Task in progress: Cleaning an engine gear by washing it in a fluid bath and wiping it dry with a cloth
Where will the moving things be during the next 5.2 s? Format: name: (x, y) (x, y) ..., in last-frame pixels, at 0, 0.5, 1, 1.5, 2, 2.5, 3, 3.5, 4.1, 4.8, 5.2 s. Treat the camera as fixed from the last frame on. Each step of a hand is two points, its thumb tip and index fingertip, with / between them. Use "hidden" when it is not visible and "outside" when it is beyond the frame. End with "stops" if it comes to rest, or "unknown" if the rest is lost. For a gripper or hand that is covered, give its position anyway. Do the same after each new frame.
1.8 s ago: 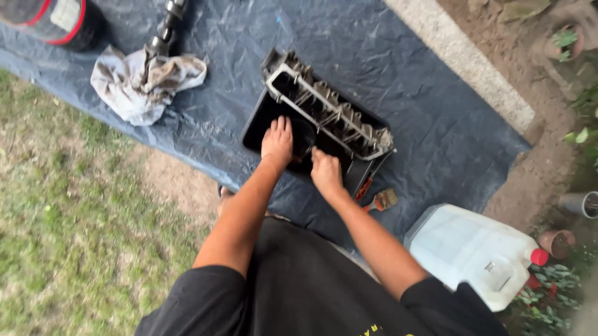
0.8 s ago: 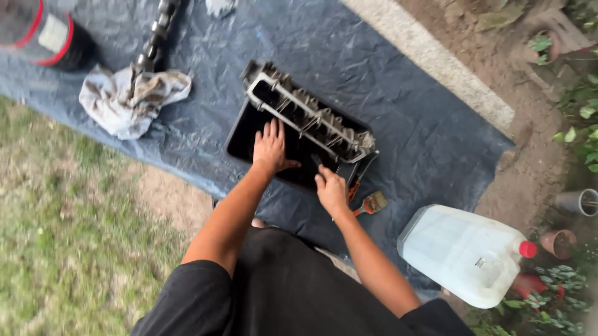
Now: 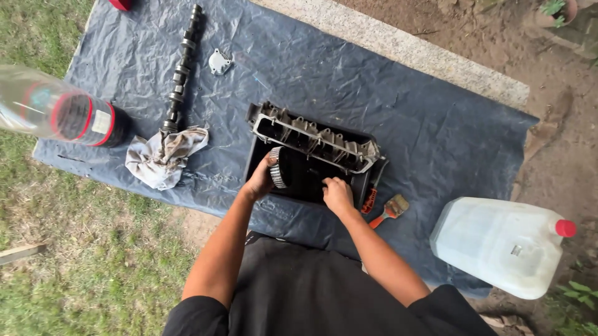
toothed metal gear: (283, 168) (285, 166) (292, 168) (321, 175) (330, 170) (331, 170) (311, 173) (267, 171) (240, 181) (204, 198) (205, 192)
stained white cloth: (163, 158) (163, 158) (163, 158) (163, 158) (163, 158) (163, 158) (158, 153) (185, 152) (171, 171) (220, 242) (239, 219)
left hand: (278, 157)/(283, 150) (277, 151)/(293, 156) (269, 139)/(296, 151) (287, 163)/(298, 157) (291, 158)/(306, 151) (270, 160)/(276, 152) (181, 169)/(173, 143) (181, 167)/(169, 148) (168, 175)/(136, 145) (183, 209)/(185, 190) (153, 206)/(191, 186)
right hand: (324, 187)/(323, 182) (266, 187)/(299, 145) (274, 189)/(309, 151) (352, 180)/(321, 156) (361, 177)/(320, 150) (351, 178)/(335, 154) (306, 179)/(321, 152) (255, 193)/(280, 146) (229, 218)/(246, 153) (205, 231)/(210, 161) (227, 210)/(224, 196)

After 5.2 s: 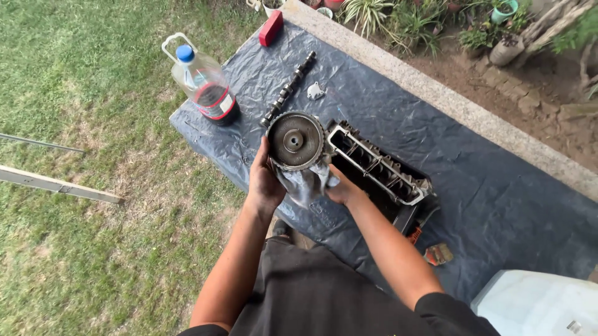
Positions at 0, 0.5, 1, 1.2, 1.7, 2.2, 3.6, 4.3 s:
toothed metal gear: (295, 141) (290, 139) (277, 121) (274, 115) (266, 112) (270, 124) (276, 117) (274, 119)
stained white cloth: (305, 182) (315, 160) (323, 139) (302, 123) (255, 104) (258, 90) (271, 86) (274, 86)
left hand: (262, 135)/(288, 134) (260, 131)/(288, 121) (247, 107)/(280, 101) (236, 98)/(274, 92) (251, 103)/(283, 103) (251, 106)/(271, 99) (251, 97)/(278, 93) (253, 95)/(281, 94)
right hand: (297, 175)/(297, 167) (320, 148)/(324, 135) (348, 128)/(347, 118) (335, 102)/(333, 79) (264, 117)/(268, 110) (281, 104)/(279, 95) (289, 116)/(276, 103) (293, 111)/(282, 95)

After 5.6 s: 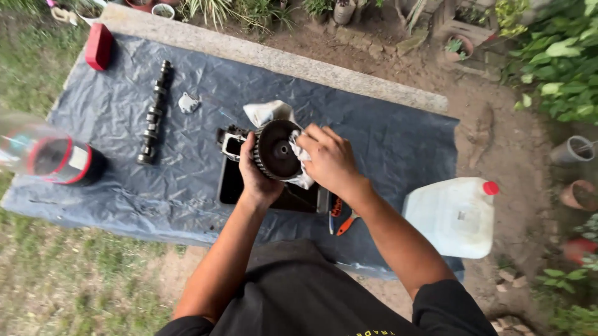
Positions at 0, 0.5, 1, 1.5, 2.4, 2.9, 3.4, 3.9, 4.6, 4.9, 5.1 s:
toothed metal gear: (278, 149) (297, 149) (271, 143) (265, 137) (269, 135) (263, 121) (258, 114) (255, 109) (256, 108) (262, 111) (272, 117)
stained white cloth: (288, 135) (307, 135) (311, 158) (288, 134) (284, 129) (283, 128) (286, 132) (287, 122) (284, 127) (291, 128) (294, 121)
left hand: (249, 133)/(275, 128) (279, 125)/(304, 126) (240, 123)/(274, 119) (241, 113)/(274, 116) (240, 111)/(272, 114) (231, 100)/(259, 98) (226, 91)/(256, 91) (225, 86)/(254, 88) (226, 85)/(257, 88) (232, 89)/(261, 92) (242, 95)/(276, 96)
right hand: (307, 159)/(302, 149) (303, 153)/(305, 140) (345, 169)/(346, 157) (288, 144)/(299, 135) (267, 161)/(274, 153) (230, 169)/(240, 149) (298, 160)/(304, 148) (300, 142)/(308, 132) (296, 136)/(302, 130) (300, 139)/(305, 134) (287, 138)/(295, 132)

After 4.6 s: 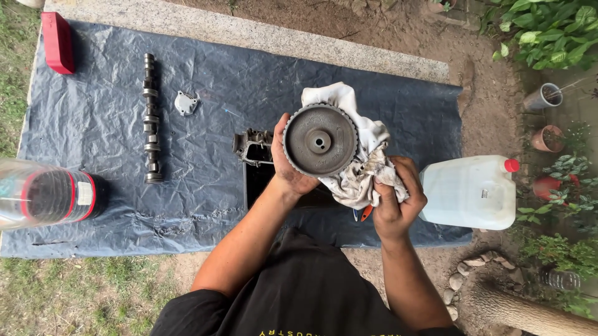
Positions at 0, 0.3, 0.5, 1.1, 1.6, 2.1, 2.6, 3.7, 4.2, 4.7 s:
toothed metal gear: (320, 140) (325, 141) (330, 142) (332, 138) (326, 149) (334, 147) (400, 152) (411, 181) (430, 161) (424, 158)
stained white cloth: (363, 163) (364, 160) (361, 148) (346, 128) (368, 156) (326, 104) (330, 169) (399, 152) (387, 166) (382, 178)
left hand: (282, 116)/(321, 118) (286, 118)/(323, 120) (293, 121)/(331, 117) (306, 117)/(339, 123) (294, 119)/(331, 124) (300, 119)/(332, 122) (309, 177)/(336, 145) (402, 191)/(404, 156) (395, 198)/(388, 184) (392, 191)/(409, 180)
right hand: (380, 176)/(383, 166) (378, 173)/(379, 165) (358, 170)/(367, 163) (320, 165)/(321, 150) (396, 151)/(403, 137) (319, 203)/(363, 128) (377, 203)/(396, 119) (454, 173)/(425, 148) (474, 169)/(455, 132) (438, 183)/(435, 134)

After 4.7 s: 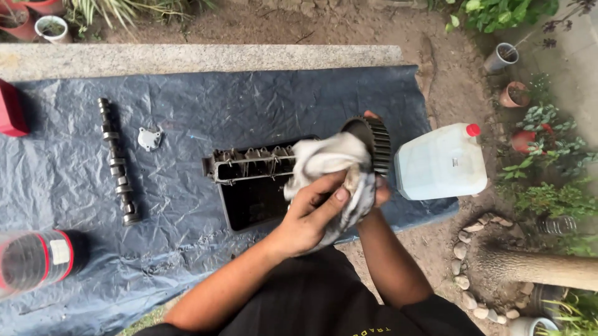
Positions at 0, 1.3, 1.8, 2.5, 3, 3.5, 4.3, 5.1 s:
toothed metal gear: (368, 149) (396, 165) (391, 161) (383, 156) (370, 145) (381, 153) (377, 173) (397, 221)
stained white cloth: (332, 177) (299, 171) (342, 158) (319, 139) (328, 134) (323, 162) (324, 181) (353, 189)
left hand: (343, 188)/(357, 174) (274, 150)/(309, 143) (360, 218)/(373, 187) (347, 190)/(337, 167) (315, 148)/(346, 168) (312, 181)/(338, 181) (342, 195)/(345, 196) (364, 227)/(359, 213)
right hand: (384, 171)/(375, 124) (434, 198)/(405, 129) (402, 175)/(391, 124) (429, 149)/(386, 122) (341, 174)/(390, 112) (378, 180)/(404, 115) (369, 208)/(396, 145) (384, 252)/(406, 207)

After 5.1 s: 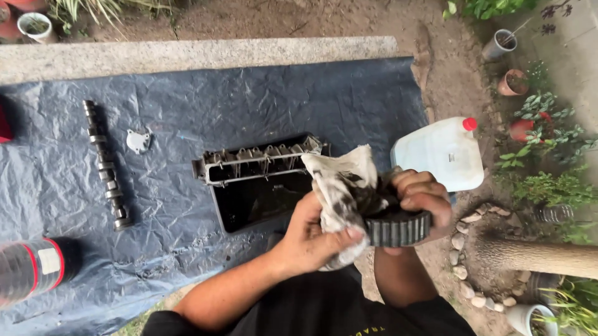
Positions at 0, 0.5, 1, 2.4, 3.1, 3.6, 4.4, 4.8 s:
toothed metal gear: (391, 225) (375, 226) (380, 228) (358, 220) (350, 203) (338, 176) (312, 142) (309, 143)
stained white cloth: (344, 194) (332, 182) (330, 201) (315, 181) (277, 220) (150, 248) (170, 238) (170, 238)
left hand: (355, 234)/(351, 219) (355, 210)/(349, 214) (326, 219)/(332, 226) (312, 201)/(322, 199) (294, 186)/(285, 207) (195, 229)/(181, 221) (290, 157)/(291, 139) (276, 141)/(299, 122)
right hand: (378, 258)/(400, 209) (353, 247)/(379, 212) (421, 250)/(396, 210) (385, 241)/(377, 193) (393, 171)/(354, 166) (332, 152)/(326, 149) (349, 135)/(338, 119) (315, 161)/(332, 144)

